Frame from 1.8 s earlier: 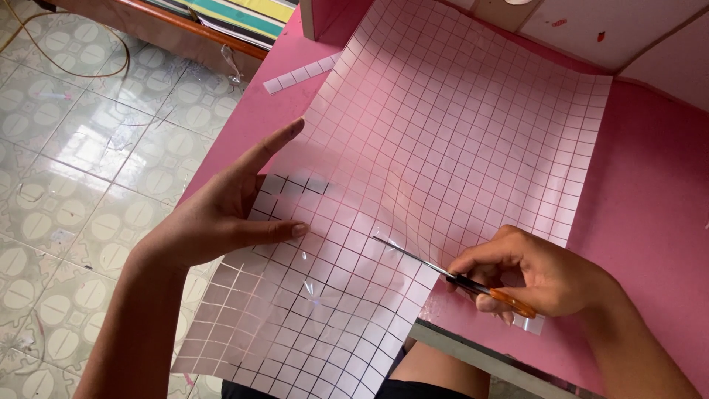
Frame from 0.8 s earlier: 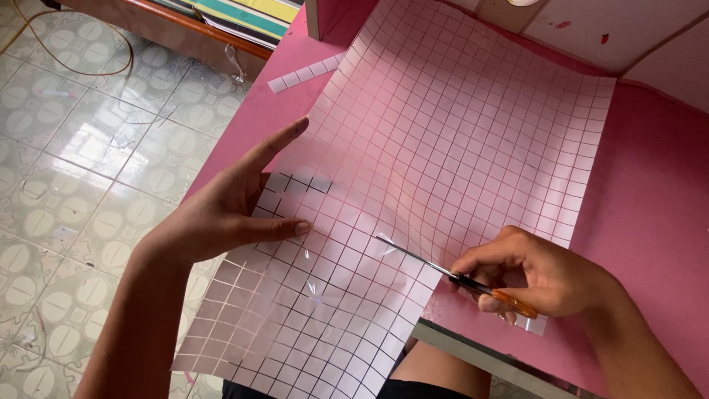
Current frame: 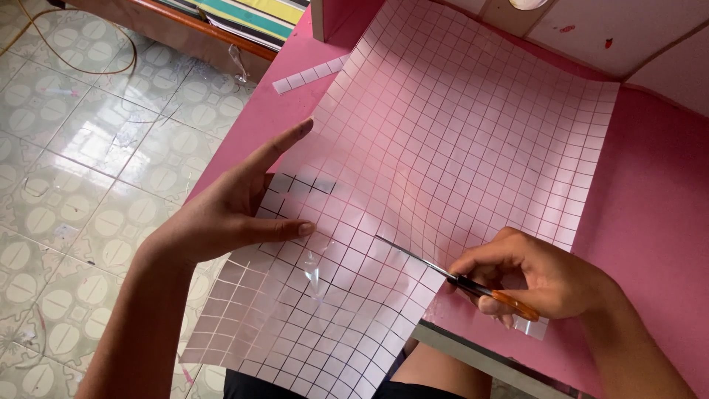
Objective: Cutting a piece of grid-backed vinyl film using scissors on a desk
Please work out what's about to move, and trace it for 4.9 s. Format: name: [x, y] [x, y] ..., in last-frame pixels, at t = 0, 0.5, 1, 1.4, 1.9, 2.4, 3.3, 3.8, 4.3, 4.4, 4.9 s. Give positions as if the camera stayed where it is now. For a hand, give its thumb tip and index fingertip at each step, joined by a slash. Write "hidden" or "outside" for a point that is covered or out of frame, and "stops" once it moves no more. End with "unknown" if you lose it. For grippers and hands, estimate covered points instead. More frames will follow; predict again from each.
right hand: [477, 302]/[447, 280] [471, 304]/[447, 290] [473, 305]/[446, 284] [473, 304]/[447, 279] [472, 305]/[447, 280] [472, 303]/[446, 282] [473, 302]/[447, 281] [464, 304]/[447, 294] stops

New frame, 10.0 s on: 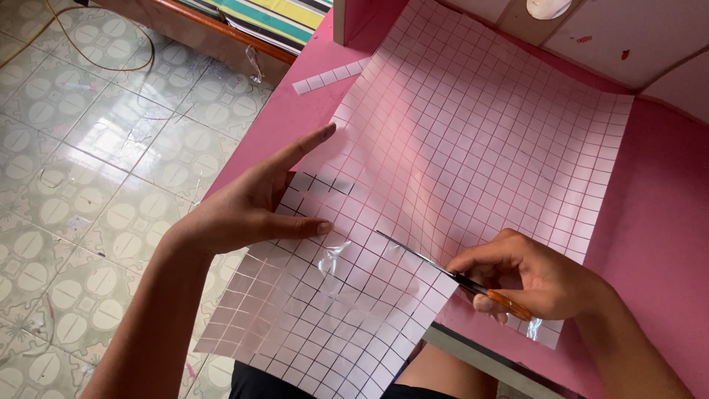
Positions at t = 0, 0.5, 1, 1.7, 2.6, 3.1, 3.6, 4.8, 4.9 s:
right hand: [473, 303]/[446, 277] [472, 303]/[445, 276] [472, 304]/[444, 277] [472, 302]/[444, 277] [473, 303]/[446, 275] [474, 303]/[446, 275] [474, 301]/[445, 274] [456, 308]/[448, 291] [455, 308]/[450, 292]

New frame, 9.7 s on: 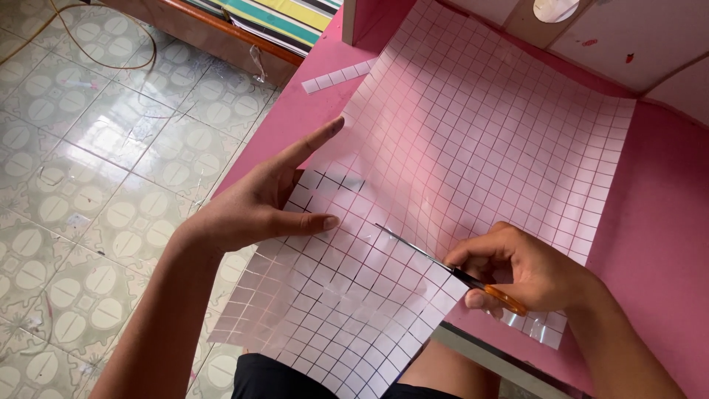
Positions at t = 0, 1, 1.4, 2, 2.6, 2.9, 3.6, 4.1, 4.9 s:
left hand: [332, 225]/[342, 124] [332, 224]/[344, 124] [330, 221]/[339, 121] [316, 212]/[324, 116] stops
right hand: [461, 307]/[451, 287] [460, 305]/[445, 280] [458, 305]/[445, 284] [465, 303]/[449, 287] [462, 305]/[446, 285] [463, 305]/[444, 286] [464, 306]/[441, 280] stops

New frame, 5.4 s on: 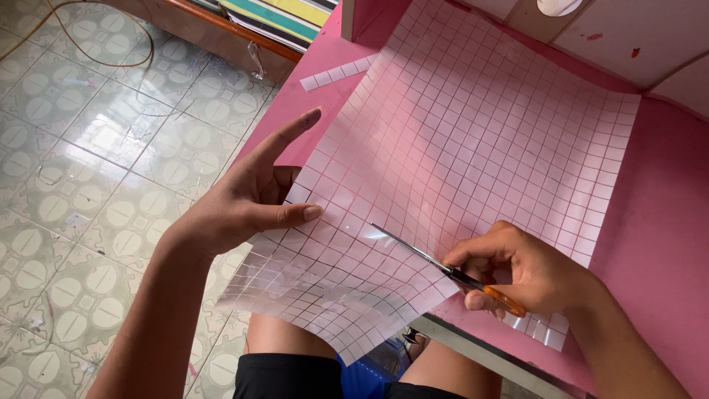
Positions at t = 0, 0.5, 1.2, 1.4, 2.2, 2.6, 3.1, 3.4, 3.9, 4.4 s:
orange-handled scissors: [452, 273] [451, 273] [457, 277] [453, 273] [442, 270] stops
left hand: [315, 215]/[320, 114] [315, 215]/[320, 114] [316, 216]/[322, 114] [319, 215]/[332, 121] [351, 239]/[341, 140] [352, 239]/[352, 145] [353, 238]/[357, 152] [354, 235]/[361, 157] [350, 226]/[345, 142] [350, 226]/[346, 143]
right hand: [466, 308]/[443, 276] [467, 309]/[444, 272] [467, 311]/[453, 296] [467, 308]/[446, 283] [455, 314]/[449, 289] [448, 314]/[443, 289] [447, 313]/[439, 284] [446, 312]/[435, 286] [449, 308]/[442, 287] [442, 310]/[436, 286]

